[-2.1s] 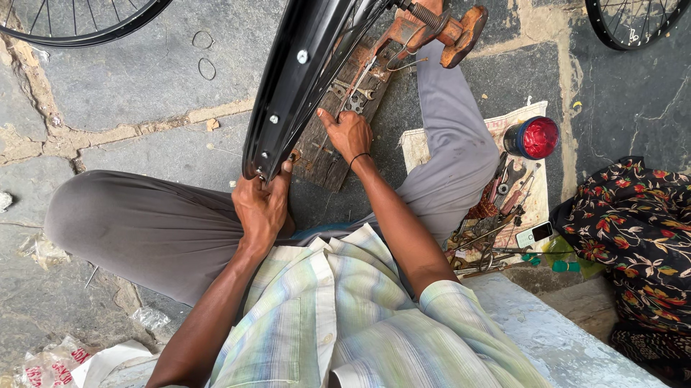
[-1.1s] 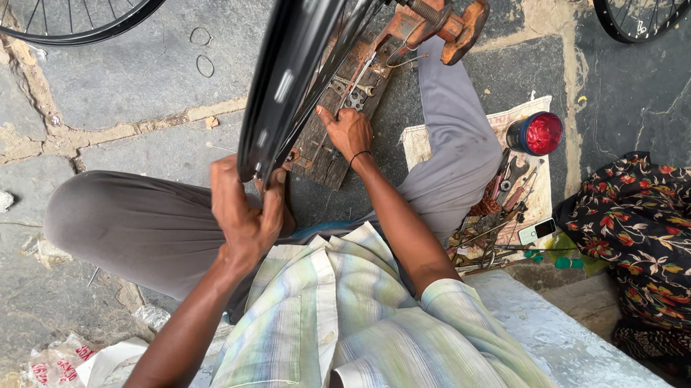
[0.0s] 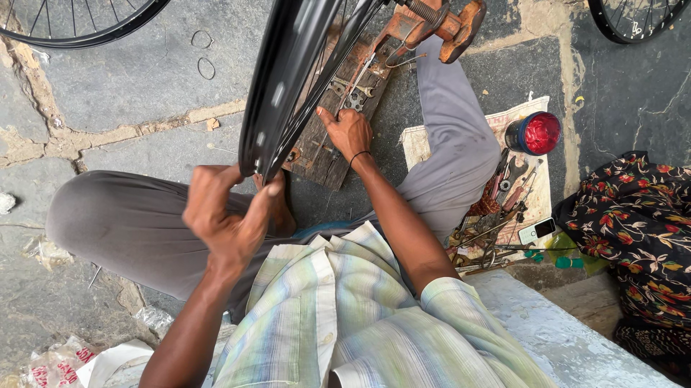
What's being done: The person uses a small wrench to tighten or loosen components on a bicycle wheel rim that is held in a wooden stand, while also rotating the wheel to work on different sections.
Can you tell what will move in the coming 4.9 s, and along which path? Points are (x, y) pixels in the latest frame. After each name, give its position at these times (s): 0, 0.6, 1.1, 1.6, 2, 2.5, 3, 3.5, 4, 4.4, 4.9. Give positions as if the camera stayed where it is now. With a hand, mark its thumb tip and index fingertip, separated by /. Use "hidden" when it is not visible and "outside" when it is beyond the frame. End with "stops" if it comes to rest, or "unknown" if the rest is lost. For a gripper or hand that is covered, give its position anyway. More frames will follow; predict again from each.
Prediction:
black spoked bicycle wheel: (300, 70) (303, 57) (351, 13) (338, 1) (342, 10) (348, 4) (348, 14) (350, 16) (341, 4) (351, 7) (353, 20)
small round metal spoke wrench: hidden (286, 139) hidden hidden hidden hidden hidden (282, 94) (383, 47) hidden hidden
left hand: (267, 180)/(254, 171) (267, 183)/(217, 135) (310, 159)/(275, 102) (299, 152)/(252, 74) (316, 150)/(275, 91) (311, 160)/(252, 91) (319, 169)/(275, 105) (316, 172)/(267, 97) (303, 155)/(242, 39) (313, 161)/(268, 95) (313, 171)/(270, 102)
right hand: (318, 112)/(341, 132) (298, 162)/(305, 136) (294, 136)/(278, 81) (292, 143)/(314, 103) (318, 124)/(280, 69) (293, 116)/(309, 71) (308, 134)/(281, 74) (277, 130)/(312, 78) (382, 54)/(389, 8) (332, 94)/(323, 63) (281, 130)/(294, 88)

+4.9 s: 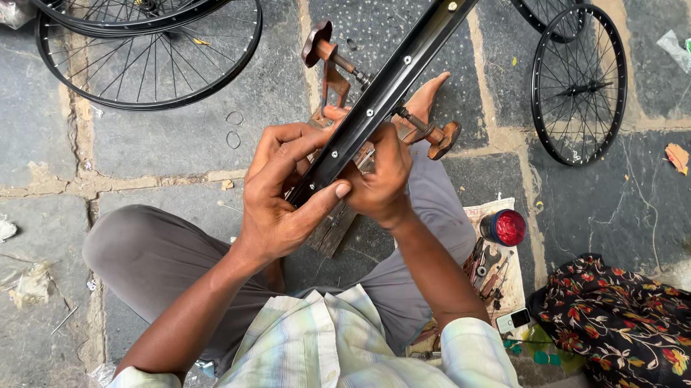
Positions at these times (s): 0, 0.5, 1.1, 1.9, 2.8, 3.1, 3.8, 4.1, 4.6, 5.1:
black spoked bicycle wheel: (387, 88) (380, 91) (342, 123) (322, 135) (325, 136) (325, 135) (349, 125) (325, 129) (320, 131) (351, 116)
left hand: (344, 187)/(323, 132) (356, 172)/(337, 103) (206, 180)/(233, 182) (272, 215)/(271, 198) (298, 210)/(287, 202) (295, 211)/(283, 211) (340, 180)/(311, 137) (292, 210)/(284, 200) (285, 215)/(278, 213) (302, 208)/(283, 168)
right hand: (320, 156)/(336, 127) (355, 168)/(370, 133) (344, 177)/(348, 193) (319, 172)/(342, 193) (320, 173)/(341, 193) (320, 173)/(340, 192) (320, 170)/(342, 190) (319, 169)/(341, 188) (320, 175)/(339, 189) (307, 196)/(310, 175)

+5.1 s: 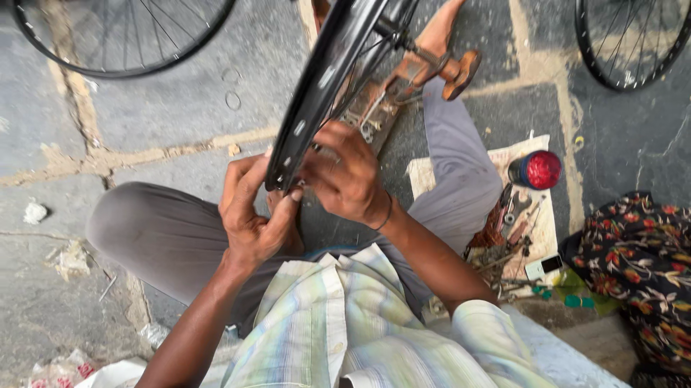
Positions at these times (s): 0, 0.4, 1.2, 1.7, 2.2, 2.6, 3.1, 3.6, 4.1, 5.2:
black spoked bicycle wheel: (335, 75) (362, 35) (361, 38) (351, 44) (358, 42) (353, 40) (309, 102) (287, 110) (291, 110) (311, 100)
small round metal spoke wrench: (307, 162) (317, 146) (343, 105) (365, 84) (386, 63) (403, 47) hidden hidden hidden hidden
left hand: (295, 187)/(266, 146) (324, 159)/(291, 105) (323, 148)/(286, 92) (330, 149)/(306, 98) (334, 148)/(300, 89) (354, 113)/(300, 35) (200, 159)/(225, 159) (274, 181)/(275, 179) (297, 178)/(283, 158) (290, 184)/(261, 158)
right hand: (298, 173)/(296, 150) (322, 138)/(307, 94) (297, 139)/(325, 119) (326, 121)/(319, 76) (311, 148)/(335, 110) (393, 91)/(394, 72) (337, 145)/(356, 161) (321, 135)/(346, 155) stops

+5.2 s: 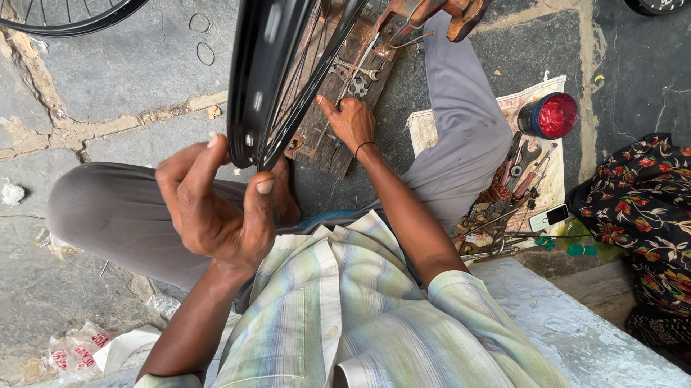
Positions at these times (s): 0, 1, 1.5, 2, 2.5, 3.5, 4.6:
black spoked bicycle wheel: (281, 70) (276, 73) (284, 69) (301, 23) outside outside outside
small round metal spoke wrench: hidden hidden (339, 111) (299, 90) hidden hidden hidden
left hand: (265, 175)/(226, 146) (284, 160)/(273, 149) (196, 202)/(182, 168) (289, 138)/(215, 68) (281, 142)/(235, 89) (287, 142)/(243, 87) (294, 151)/(246, 79)
right hand: (318, 102)/(343, 122) (317, 103)/(341, 122) (323, 115)/(344, 117) (284, 103)/(271, 60) (276, 122)/(245, 72) (263, 105)/(247, 51) (283, 127)/(243, 58)

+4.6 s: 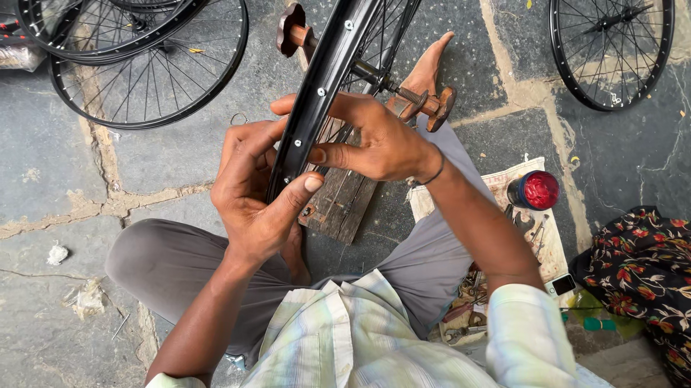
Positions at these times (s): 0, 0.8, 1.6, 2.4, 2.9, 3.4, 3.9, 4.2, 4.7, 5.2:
black spoked bicycle wheel: (340, 73) (339, 72) (336, 92) (328, 130) (266, 146) (271, 149) (272, 149) (272, 148) (270, 148) (284, 139)
small round metal spoke wrench: hidden hidden (472, 47) (417, 127) (397, 156) (335, 162) (314, 156) (316, 155) (321, 153) (363, 160)
left hand: (318, 176)/(287, 124) (318, 179)/(285, 127) (306, 190)/(285, 148) (312, 96)/(308, 85) (191, 172)/(208, 177) (220, 159)/(229, 171) (236, 162)/(248, 167) (238, 173)/(246, 176) (238, 178)/(242, 180) (268, 142)/(265, 148)
right hand: (310, 159)/(286, 110) (306, 141)/(310, 114) (477, 45)/(479, 41) (456, 51)/(460, 67) (396, 154)/(394, 158) (333, 171)/(336, 163) (313, 163)/(315, 155) (314, 162)/(316, 154) (322, 162)/(323, 152) (359, 161)/(360, 162)

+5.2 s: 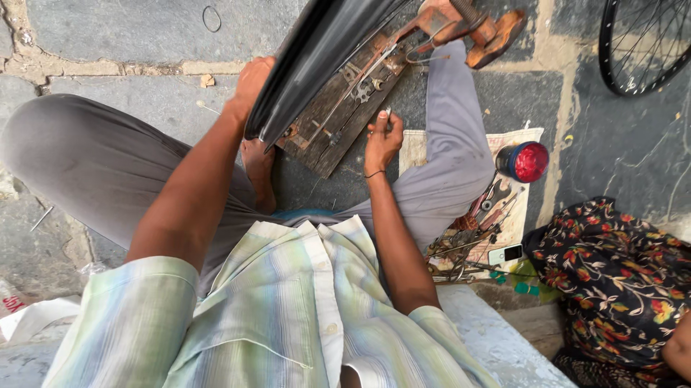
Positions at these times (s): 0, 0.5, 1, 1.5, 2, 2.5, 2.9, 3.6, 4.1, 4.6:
black spoked bicycle wheel: (318, 59) (318, 59) (318, 59) (318, 59) (335, 57) hidden hidden hidden hidden (407, 83)
small round metal spoke wrench: (387, 113) (382, 115) (292, 150) (292, 150) (311, 149) hidden hidden hidden (403, 77) hidden
left hand: (288, 60)/(282, 65) (296, 70)/(290, 77) (297, 69)/(293, 76) (297, 67)/(293, 77) (298, 69)/(291, 75) (282, 5)/outside (368, 147)/(356, 82) (368, 138)/(357, 66) (374, 140)/(353, 41) (384, 109)/(366, 35)
right hand: (382, 113)/(382, 114) (375, 116)/(376, 117) (273, 152)/(295, 152) (282, 139)/(297, 145) (290, 148)/(304, 148) (358, 121)/(361, 76) (366, 98)/(384, 63) (368, 110)/(369, 46) (390, 87)/(403, 53) (363, 74)/(382, 17)

